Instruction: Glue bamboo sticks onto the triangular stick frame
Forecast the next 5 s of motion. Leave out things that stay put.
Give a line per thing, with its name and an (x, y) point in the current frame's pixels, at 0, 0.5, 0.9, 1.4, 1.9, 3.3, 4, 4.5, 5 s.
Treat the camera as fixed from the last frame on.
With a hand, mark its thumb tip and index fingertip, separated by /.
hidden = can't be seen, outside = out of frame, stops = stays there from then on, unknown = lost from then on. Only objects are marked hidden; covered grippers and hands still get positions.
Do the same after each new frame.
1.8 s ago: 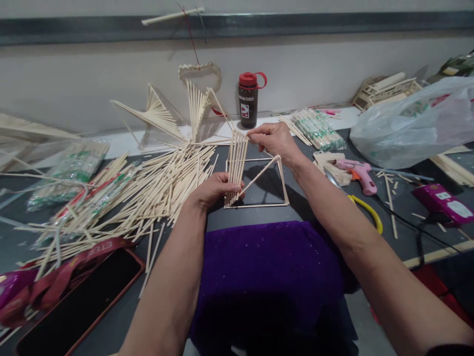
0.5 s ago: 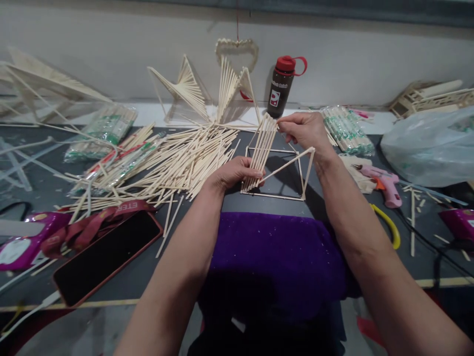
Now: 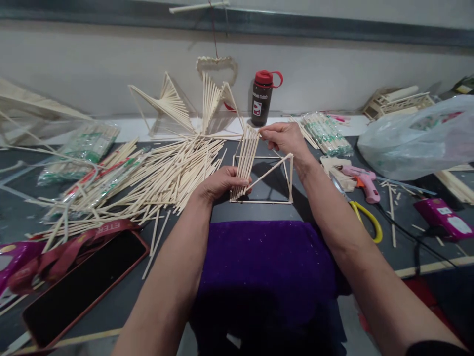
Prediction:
right hand: (262, 134)/(258, 134) (267, 125)/(262, 126) (260, 133)/(259, 142) stops

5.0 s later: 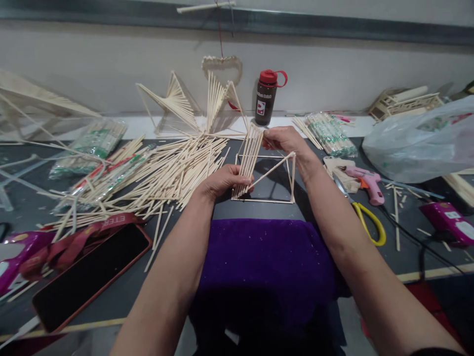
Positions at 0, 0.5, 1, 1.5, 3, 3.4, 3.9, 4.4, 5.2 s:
triangular bamboo stick frame: (261, 168) (261, 168) (261, 168) (264, 167) (257, 158) (256, 158) (251, 153) (232, 139) (238, 143)
left hand: (253, 182)/(252, 183) (252, 182)/(251, 182) (253, 182)/(251, 182) (254, 182)/(254, 180) (257, 173)/(256, 170) (257, 172)/(255, 169) (252, 165)/(250, 163) (233, 157)/(231, 156) (240, 160)/(238, 158)
right hand: (261, 134)/(265, 142) (262, 134)/(264, 143) (261, 131)/(264, 143) (272, 119)/(270, 129) (278, 118)/(279, 121) (290, 112)/(292, 114) (371, 114)/(370, 114) (271, 147)/(269, 147) (284, 144)/(287, 149)

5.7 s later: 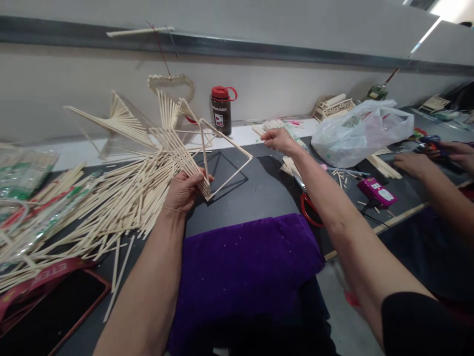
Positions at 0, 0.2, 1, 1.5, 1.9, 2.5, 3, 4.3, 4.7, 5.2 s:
triangular bamboo stick frame: (201, 158) (203, 158) (203, 159) (205, 157) (208, 157) (217, 169) (221, 168) (223, 168) stops
left hand: (206, 175)/(204, 173) (207, 176)/(206, 173) (209, 175)/(207, 173) (211, 173)/(210, 173) (214, 173)/(212, 173) (223, 180)/(220, 178) (229, 180)/(224, 178) (230, 181)/(226, 178) (221, 172)/(222, 175) (225, 177)/(222, 175)
right hand: (266, 145)/(261, 142) (273, 153)/(270, 153) (280, 148)/(274, 145) (356, 118)/(352, 117) (361, 105)/(361, 109) (249, 153)/(248, 158) (230, 187)/(231, 185) (230, 190)/(232, 190) stops

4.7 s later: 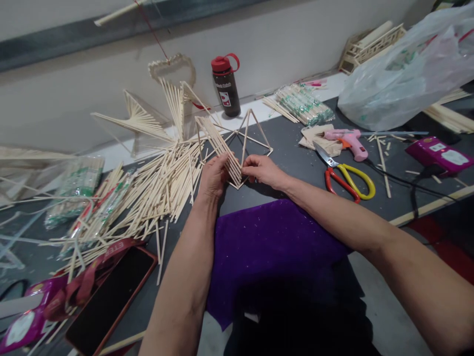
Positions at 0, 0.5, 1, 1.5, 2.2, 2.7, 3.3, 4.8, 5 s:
pink hot glue gun: (348, 139) (348, 139) (348, 139) (348, 139) (348, 139) (352, 133) (362, 100) (285, 188) (284, 189)
left hand: (230, 154)/(233, 156) (235, 158)/(233, 156) (238, 160)/(235, 158) (239, 160)/(235, 158) (239, 157)/(235, 154) (240, 157)/(235, 154) (242, 159)/(239, 157) (247, 160)/(244, 158) (247, 160)/(245, 159)
right hand: (242, 172)/(245, 172) (243, 173)/(245, 173) (243, 173)/(246, 173) (251, 158)/(252, 163) (315, 164)/(312, 170) (366, 140)/(365, 147) (358, 123)/(350, 132) (285, 198)/(278, 184) (284, 199)/(277, 184)

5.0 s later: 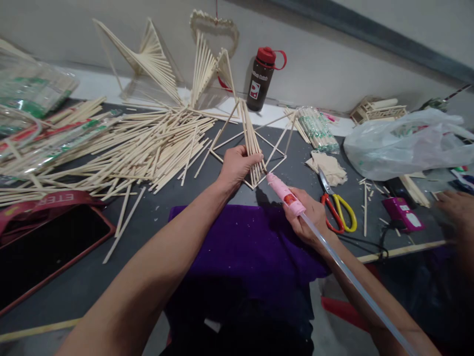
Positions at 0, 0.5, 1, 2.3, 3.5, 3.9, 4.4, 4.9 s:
pink hot glue gun: (288, 198) (286, 197) (284, 197) (296, 191) (300, 184) (301, 184) (296, 187) (297, 186)
right hand: (286, 208)/(284, 191) (285, 206)/(284, 191) (284, 205)/(283, 190) (292, 202)/(290, 189) (293, 197)/(290, 203) stops

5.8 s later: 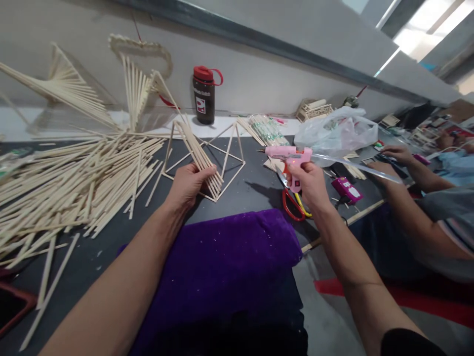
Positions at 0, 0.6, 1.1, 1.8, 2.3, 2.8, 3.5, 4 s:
right hand: (288, 167)/(288, 170) (293, 170)/(287, 159) (290, 166)/(289, 165) (219, 183)/(218, 189) (219, 183)/(220, 189) (219, 183)/(220, 189) (224, 184)/(227, 191) (219, 188)/(223, 194)

